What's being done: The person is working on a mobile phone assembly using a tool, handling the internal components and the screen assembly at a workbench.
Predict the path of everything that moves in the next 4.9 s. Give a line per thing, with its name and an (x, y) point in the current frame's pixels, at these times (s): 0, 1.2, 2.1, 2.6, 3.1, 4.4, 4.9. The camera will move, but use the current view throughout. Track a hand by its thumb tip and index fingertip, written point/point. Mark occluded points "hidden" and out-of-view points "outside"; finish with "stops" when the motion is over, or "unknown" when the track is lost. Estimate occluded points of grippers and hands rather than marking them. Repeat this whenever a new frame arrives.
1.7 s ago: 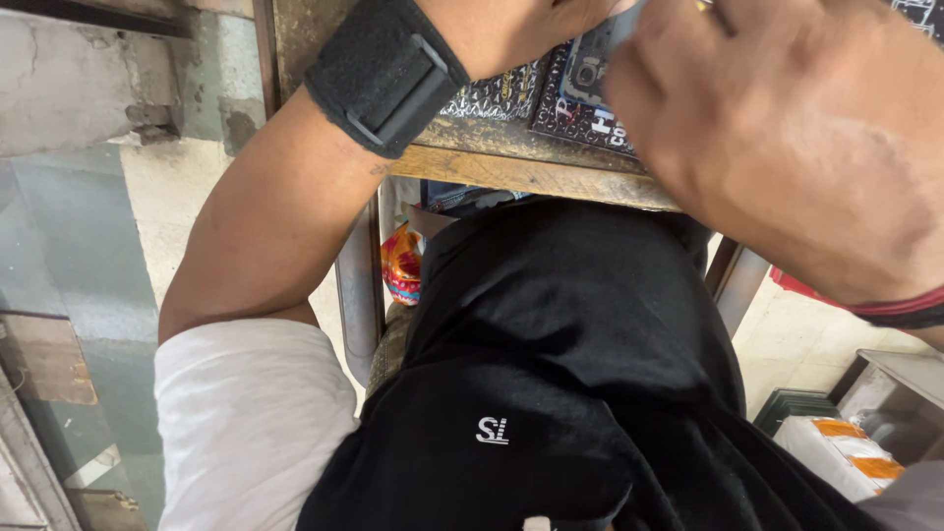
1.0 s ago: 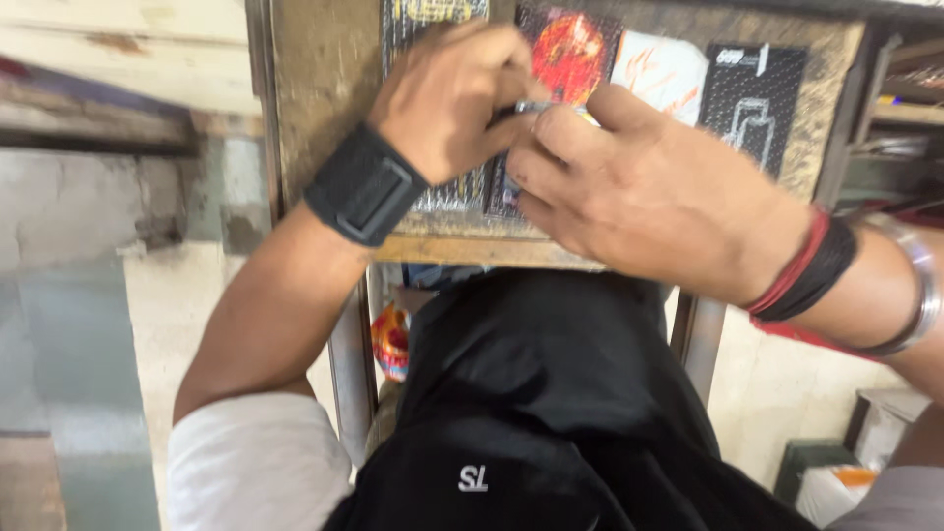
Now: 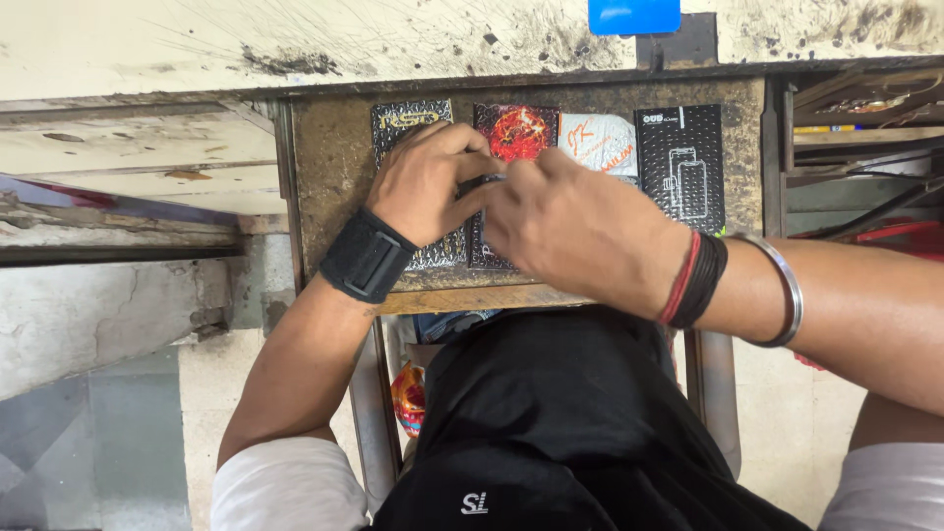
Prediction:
precision screwdriver: hidden (574, 189) (584, 209) (584, 210) (585, 209) (599, 198) (594, 200)
left hand: (488, 189)/(495, 169) (507, 218)/(503, 190) (507, 219)/(501, 220) (509, 219)/(510, 209) (501, 203)/(498, 200) (514, 211)/(516, 202) (482, 130)/(487, 119)
right hand: (524, 241)/(529, 226) (590, 245)/(554, 199) (593, 216)/(590, 203) (588, 219)/(588, 205) (597, 223)/(594, 210) (601, 209)/(602, 187) (598, 216)/(594, 190)

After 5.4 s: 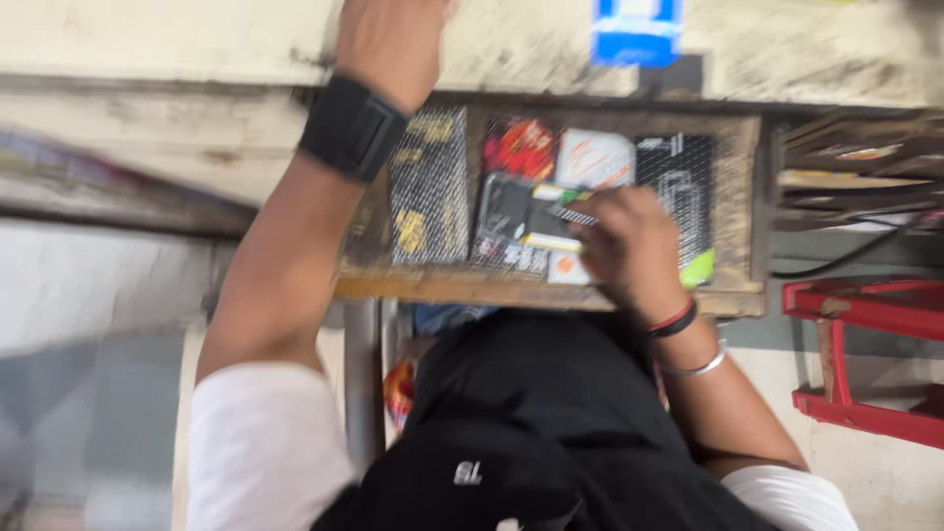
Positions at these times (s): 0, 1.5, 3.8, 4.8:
precision screwdriver: (572, 215) (594, 187) hidden hidden
right hand: (576, 227)/(573, 205) (598, 205)/(602, 181) (525, 231)/(520, 214) (491, 219)/(504, 211)

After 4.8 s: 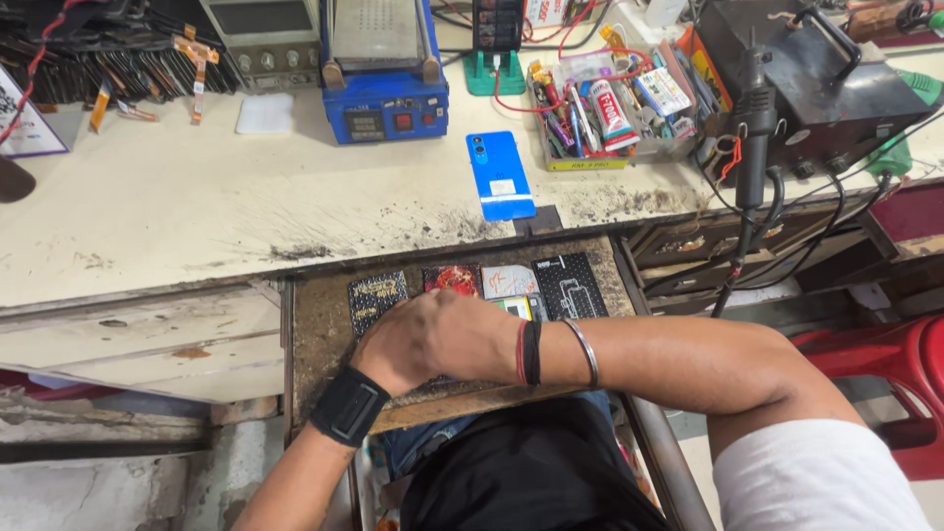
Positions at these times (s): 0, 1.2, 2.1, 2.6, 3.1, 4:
precision screwdriver: hidden hidden hidden hidden (478, 328) (507, 330)
left hand: (450, 352)/(453, 311) (446, 352)/(447, 323) (445, 349)/(446, 303) (446, 364)/(439, 308) (440, 357)/(411, 342) (416, 350)/(417, 347)
right hand: (440, 356)/(450, 346) (443, 348)/(448, 342) (439, 344)/(446, 336) (461, 343)/(462, 338) (514, 336)/(496, 326) (522, 345)/(509, 333)

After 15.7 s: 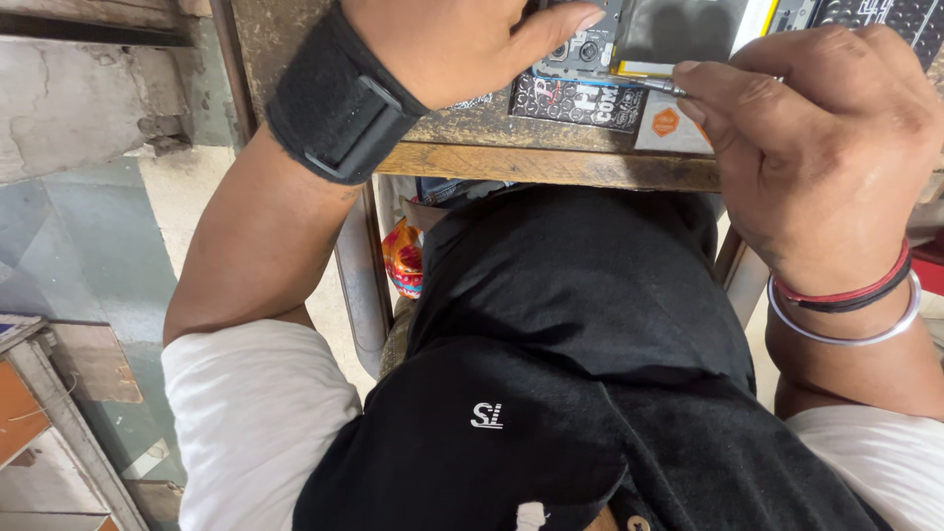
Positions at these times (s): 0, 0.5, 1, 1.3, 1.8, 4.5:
precision screwdriver: (701, 91) (685, 42) (672, 58) (710, 46) (730, 19) outside
black phone motherboard cover: (586, 37) (575, 37) (581, 24) (608, 22) hidden hidden
right hand: (713, 138)/(708, 103) (675, 104)/(672, 57) (724, 106)/(660, 53) (729, 123)/(704, 65) (762, 41)/(738, 29) (865, 63)/(876, 28)

